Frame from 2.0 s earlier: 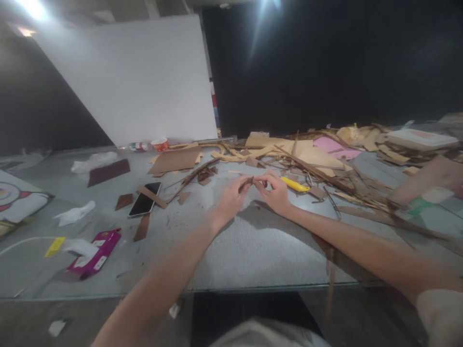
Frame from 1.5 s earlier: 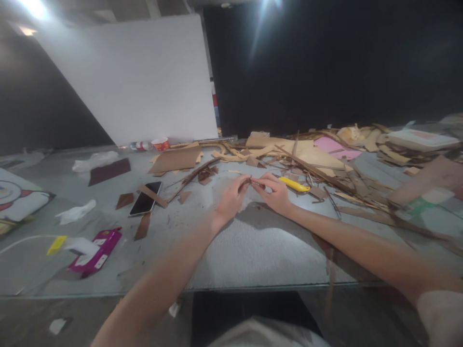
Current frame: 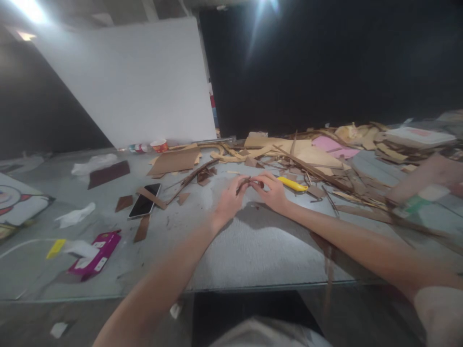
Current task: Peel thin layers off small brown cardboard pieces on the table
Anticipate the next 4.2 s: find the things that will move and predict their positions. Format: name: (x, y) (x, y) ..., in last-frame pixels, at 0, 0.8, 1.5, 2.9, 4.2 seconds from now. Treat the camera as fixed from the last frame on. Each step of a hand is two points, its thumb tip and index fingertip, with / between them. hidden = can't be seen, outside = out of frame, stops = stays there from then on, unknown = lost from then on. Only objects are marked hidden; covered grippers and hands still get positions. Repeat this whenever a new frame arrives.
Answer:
curved brown cardboard strip: (247, 181) (247, 181) (247, 189) (235, 190) (241, 181)
small brown cardboard piece: hidden hidden hidden (203, 176) (225, 180)
left hand: (246, 185)/(248, 178) (246, 184)/(250, 179) (247, 191)/(253, 179) (216, 185)/(215, 184) (236, 174)/(235, 175)
right hand: (251, 183)/(248, 182) (251, 181)/(250, 183) (259, 175)/(257, 181) (257, 177)/(255, 184) (246, 191)/(247, 189)

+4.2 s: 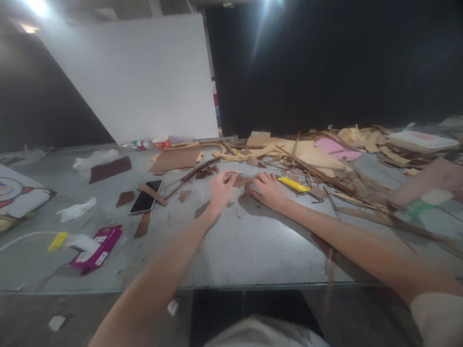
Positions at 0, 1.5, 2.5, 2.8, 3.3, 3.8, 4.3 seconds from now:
curved brown cardboard strip: (242, 180) (247, 183) (246, 184) (245, 182) (246, 187) stops
small brown cardboard piece: (227, 178) (240, 186) (242, 190) (239, 189) (241, 194) (243, 192) (242, 189)
left hand: (238, 173)/(236, 174) (253, 187)/(247, 194) (249, 182)/(249, 191) (240, 176)/(243, 184) (247, 181)/(245, 193) (257, 192)/(254, 196) (253, 187)/(250, 194)
right hand: (248, 191)/(248, 188) (252, 188)/(254, 194) (254, 181)/(258, 188) (249, 190)/(249, 197) (250, 190)/(247, 187) (250, 189)/(249, 186) (251, 185)/(252, 188)

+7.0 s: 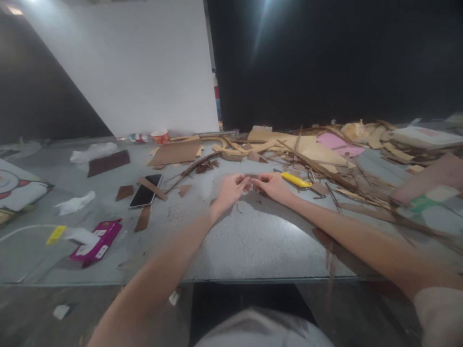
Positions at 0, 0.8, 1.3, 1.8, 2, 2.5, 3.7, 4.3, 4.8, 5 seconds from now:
curved brown cardboard strip: (250, 181) (251, 180) (257, 187) (255, 186) (255, 187) (255, 187) (256, 189) (257, 190) stops
left hand: (253, 176)/(249, 186) (251, 176)/(247, 186) (254, 200)/(257, 199) (250, 201)/(254, 201) (252, 201)/(256, 201) (251, 200)/(258, 197) (251, 200)/(257, 194) (242, 198)/(256, 190) (247, 197)/(253, 195) (250, 198)/(253, 198)
right hand: (250, 180)/(257, 190) (254, 176)/(255, 181) (257, 186)/(259, 189) (259, 185)/(259, 186) (258, 186)/(259, 188) (265, 187)/(260, 189) (261, 192)/(256, 194) (262, 195)/(257, 194) (258, 194)/(258, 191) (256, 194)/(257, 191)

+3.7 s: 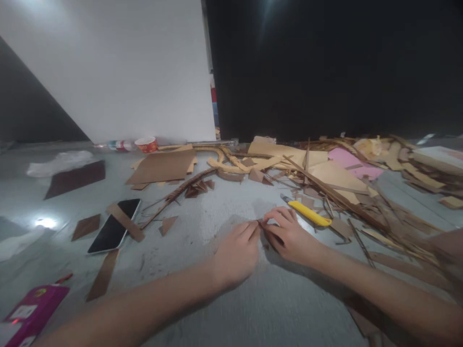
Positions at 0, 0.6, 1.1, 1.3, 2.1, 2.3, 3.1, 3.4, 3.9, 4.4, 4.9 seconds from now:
left hand: (256, 243)/(264, 232) (244, 239)/(262, 225) (251, 238)/(258, 231) (254, 240)/(258, 237) (249, 236)/(264, 229) (247, 236)/(261, 229) (249, 237)/(264, 229) (247, 238)/(261, 228) stops
right hand: (269, 231)/(262, 232) (270, 235)/(263, 232) (264, 233)/(264, 227) (262, 232)/(263, 227) (266, 230)/(265, 231) (267, 230)/(265, 231) (264, 227)/(267, 231) (265, 224)/(267, 229) (264, 224)/(267, 229) (271, 238)/(272, 239) (271, 237)/(270, 237)

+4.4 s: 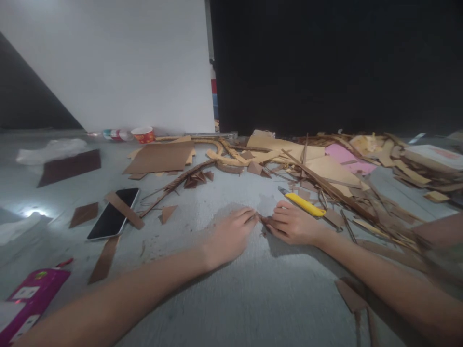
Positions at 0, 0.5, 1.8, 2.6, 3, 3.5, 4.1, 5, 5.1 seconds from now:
left hand: (247, 229)/(261, 221) (247, 229)/(260, 221) (249, 227)/(262, 226) (248, 222)/(260, 222) (252, 227)/(262, 228) stops
right hand: (268, 226)/(269, 228) (268, 226)/(266, 226) (267, 222)/(265, 222) (263, 220)/(259, 219) (261, 217)/(261, 221) (261, 218)/(264, 222) (262, 218)/(264, 222) (265, 219)/(262, 223) (268, 225)/(267, 233)

